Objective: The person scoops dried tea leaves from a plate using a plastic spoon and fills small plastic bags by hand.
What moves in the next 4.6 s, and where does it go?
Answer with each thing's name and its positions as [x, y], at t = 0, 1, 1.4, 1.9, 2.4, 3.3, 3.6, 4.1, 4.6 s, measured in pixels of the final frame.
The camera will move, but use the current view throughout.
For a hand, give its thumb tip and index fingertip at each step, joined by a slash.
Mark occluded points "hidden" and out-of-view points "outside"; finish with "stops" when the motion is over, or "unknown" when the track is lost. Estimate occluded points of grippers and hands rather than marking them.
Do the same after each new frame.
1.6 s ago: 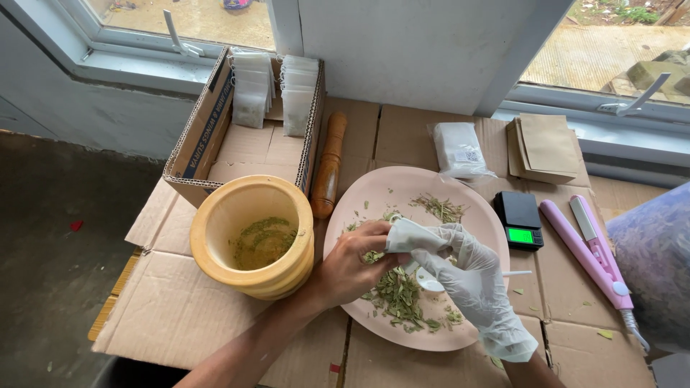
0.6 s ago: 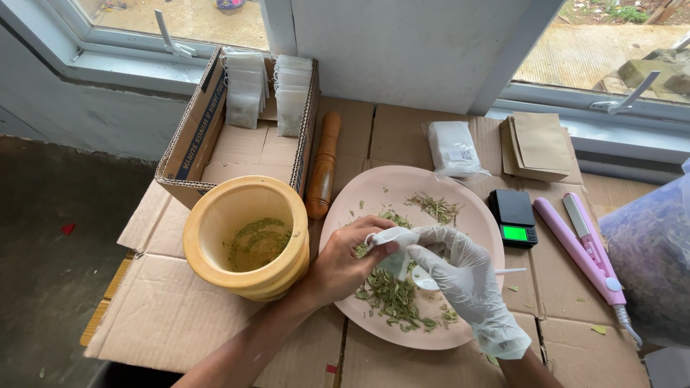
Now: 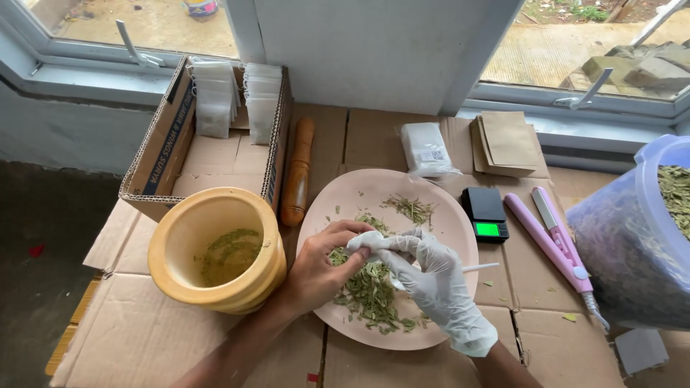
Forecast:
white tea bag: [369, 242] [365, 250] [363, 255] [363, 240] [359, 245] [383, 235] [382, 232] [384, 234] [387, 236]
left hand: [371, 253]/[379, 245] [379, 263]/[378, 243] [376, 262]/[383, 253] [362, 237]/[373, 236] [369, 251]/[370, 241] [377, 263]/[381, 247] [374, 261]/[370, 248] [374, 260]/[369, 254] [372, 256]/[373, 249]
right hand: [381, 255]/[370, 239] [388, 251]/[383, 242] [383, 256]/[383, 246] [381, 259]/[378, 250] [383, 256]/[383, 242] [395, 246]/[395, 239] [384, 257]/[383, 246] [377, 264]/[375, 248] [387, 252]/[389, 240]

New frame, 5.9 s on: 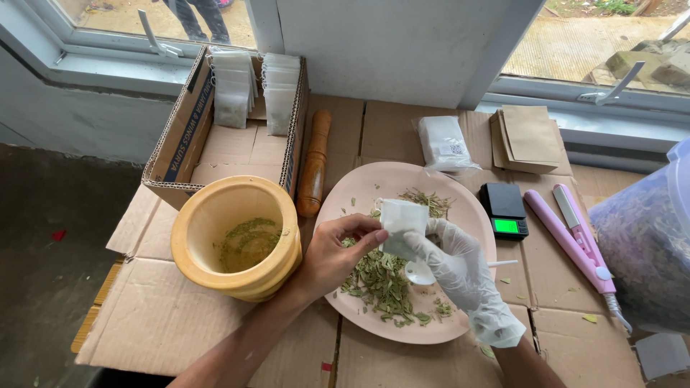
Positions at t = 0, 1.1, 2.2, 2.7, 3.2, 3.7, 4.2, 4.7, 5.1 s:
white tea bag: [402, 226] [403, 231] [409, 244] [454, 212] [520, 189] stops
left hand: [386, 236]/[386, 230] [393, 245]/[390, 231] [395, 267]/[388, 263] [426, 249]/[422, 247] [487, 202]/[488, 199] [496, 191]/[503, 175] [476, 200]/[493, 184] [486, 197]/[499, 183] [493, 196]/[503, 180]
right hand: [397, 239]/[405, 229] [399, 236]/[404, 229] [419, 223]/[422, 210] [463, 193]/[470, 175] [534, 171]/[542, 162] [539, 169]/[551, 162] [540, 174]/[551, 163] stops

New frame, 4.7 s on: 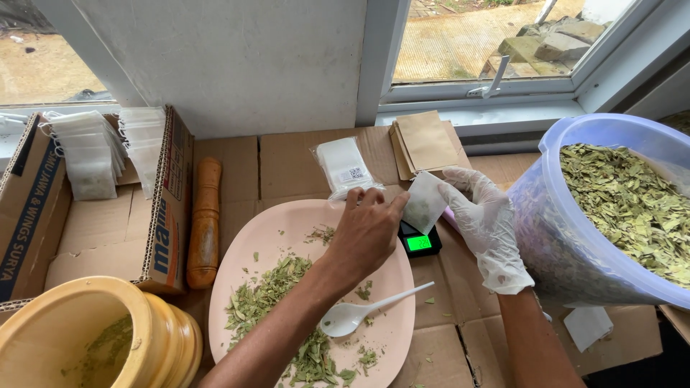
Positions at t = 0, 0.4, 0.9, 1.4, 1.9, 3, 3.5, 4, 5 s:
white tea bag: [424, 202] [425, 202] [423, 201] [410, 203] [324, 243] [98, 189] [95, 174] [90, 180] [90, 180]
left hand: [394, 217]/[405, 199] [400, 215]/[408, 196] [397, 205]/[403, 190] [401, 201]/[387, 161] [318, 232]/[306, 174] [65, 197]/[63, 111] [86, 192]/[81, 106] [102, 202]/[72, 110] [357, 188]/[363, 183]
right hand: [440, 185]/[448, 170] [440, 185]/[448, 170] [436, 186]/[445, 171] [408, 195]/[416, 171] [339, 225]/[333, 210] [91, 174]/[97, 167] [88, 154]/[84, 138] [171, 165]/[160, 141] [379, 209]/[369, 194]

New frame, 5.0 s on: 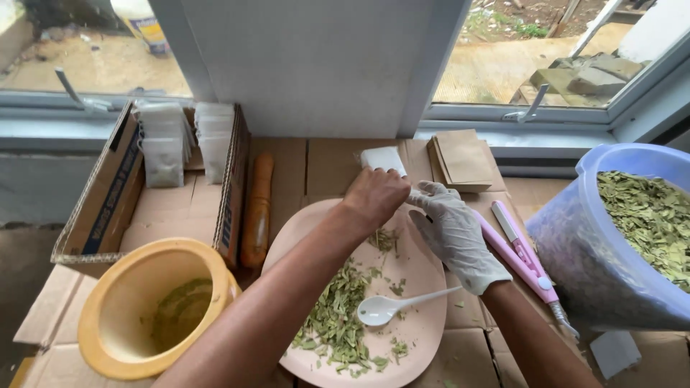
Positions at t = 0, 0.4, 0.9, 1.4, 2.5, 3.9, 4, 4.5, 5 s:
white tea bag: hidden hidden hidden [401, 189] [347, 243] [352, 250] [350, 248] [333, 243] [347, 262]
plastic pack of empty tea bags: [384, 166] [380, 163] [378, 163] [384, 167] [375, 178] stops
left hand: [390, 194]/[397, 190] [390, 179]/[398, 175] [387, 201]/[393, 169] [394, 201]/[390, 185] [362, 275]/[356, 269] [347, 261]/[348, 251] [349, 266]/[347, 245] [347, 267]/[348, 251] [345, 264]/[354, 254]
right hand: [412, 214]/[403, 200] [404, 195]/[399, 180] [400, 189]/[399, 183] [404, 194]/[405, 193] [369, 265]/[362, 256] [364, 262]/[364, 253] [366, 263]/[369, 259] [371, 271]/[352, 253] [338, 279]/[330, 260]

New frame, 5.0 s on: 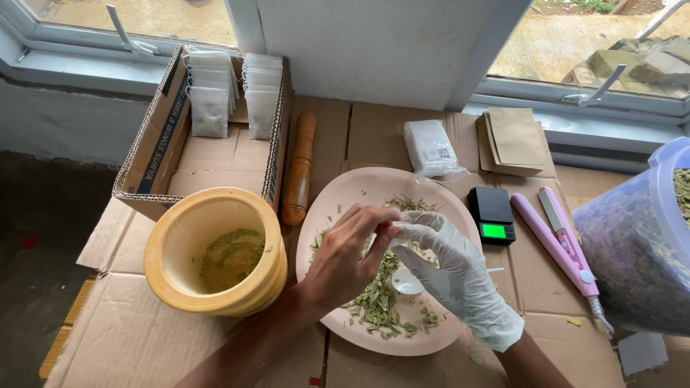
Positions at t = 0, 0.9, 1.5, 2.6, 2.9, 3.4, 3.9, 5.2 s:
white tea bag: [395, 230] [385, 237] [394, 244] [387, 245] [383, 230] [382, 222] [379, 218] [373, 235]
white plastic spoon: [414, 280] [414, 280] [414, 280] [414, 280] [414, 280] [427, 259] [415, 254] [418, 255]
left hand: [391, 232]/[402, 223] [402, 235]/[409, 228] [410, 245]/[416, 233] [401, 236]/[408, 232] [390, 226]/[394, 222] [385, 225]/[383, 215] [378, 220]/[382, 207] [378, 238]/[380, 238]
right hand: [384, 245]/[380, 226] [391, 248]/[393, 229] [395, 247]/[389, 226] [397, 255]/[398, 239] [443, 273]/[439, 252] [455, 272]/[454, 270] [453, 272]/[432, 278] [436, 251]/[435, 242]

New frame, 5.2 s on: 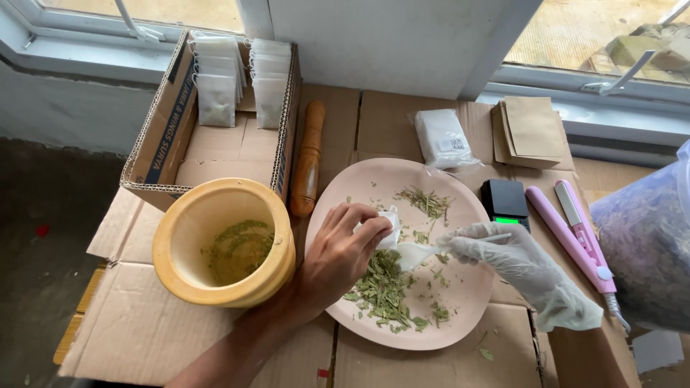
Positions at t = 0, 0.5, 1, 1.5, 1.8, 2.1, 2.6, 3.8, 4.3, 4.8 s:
white tea bag: [384, 228] [384, 230] [382, 230] [385, 230] [377, 219] [368, 214] [365, 213] [377, 224] [376, 222] [383, 230]
white plastic spoon: [430, 250] [454, 229] [436, 234] [429, 250] [428, 242] [460, 229] [404, 253] [442, 244] [432, 240] [436, 231]
left hand: [389, 232]/[391, 232] [390, 238]/[389, 226] [387, 236]/[389, 227] [391, 242]/[393, 231] [383, 237]/[388, 226] [366, 223]/[378, 214] [361, 212]/[370, 211] [382, 226]/[382, 230] [381, 222]/[381, 227] [388, 234]/[391, 237]
right hand: [448, 246]/[446, 237] [474, 219]/[474, 227] [440, 248]/[439, 231] [419, 265]/[420, 241] [428, 257]/[426, 254] [489, 220]/[470, 220] [423, 248]/[412, 246] [451, 221]/[445, 234] [457, 218]/[443, 231] [461, 219]/[455, 219]

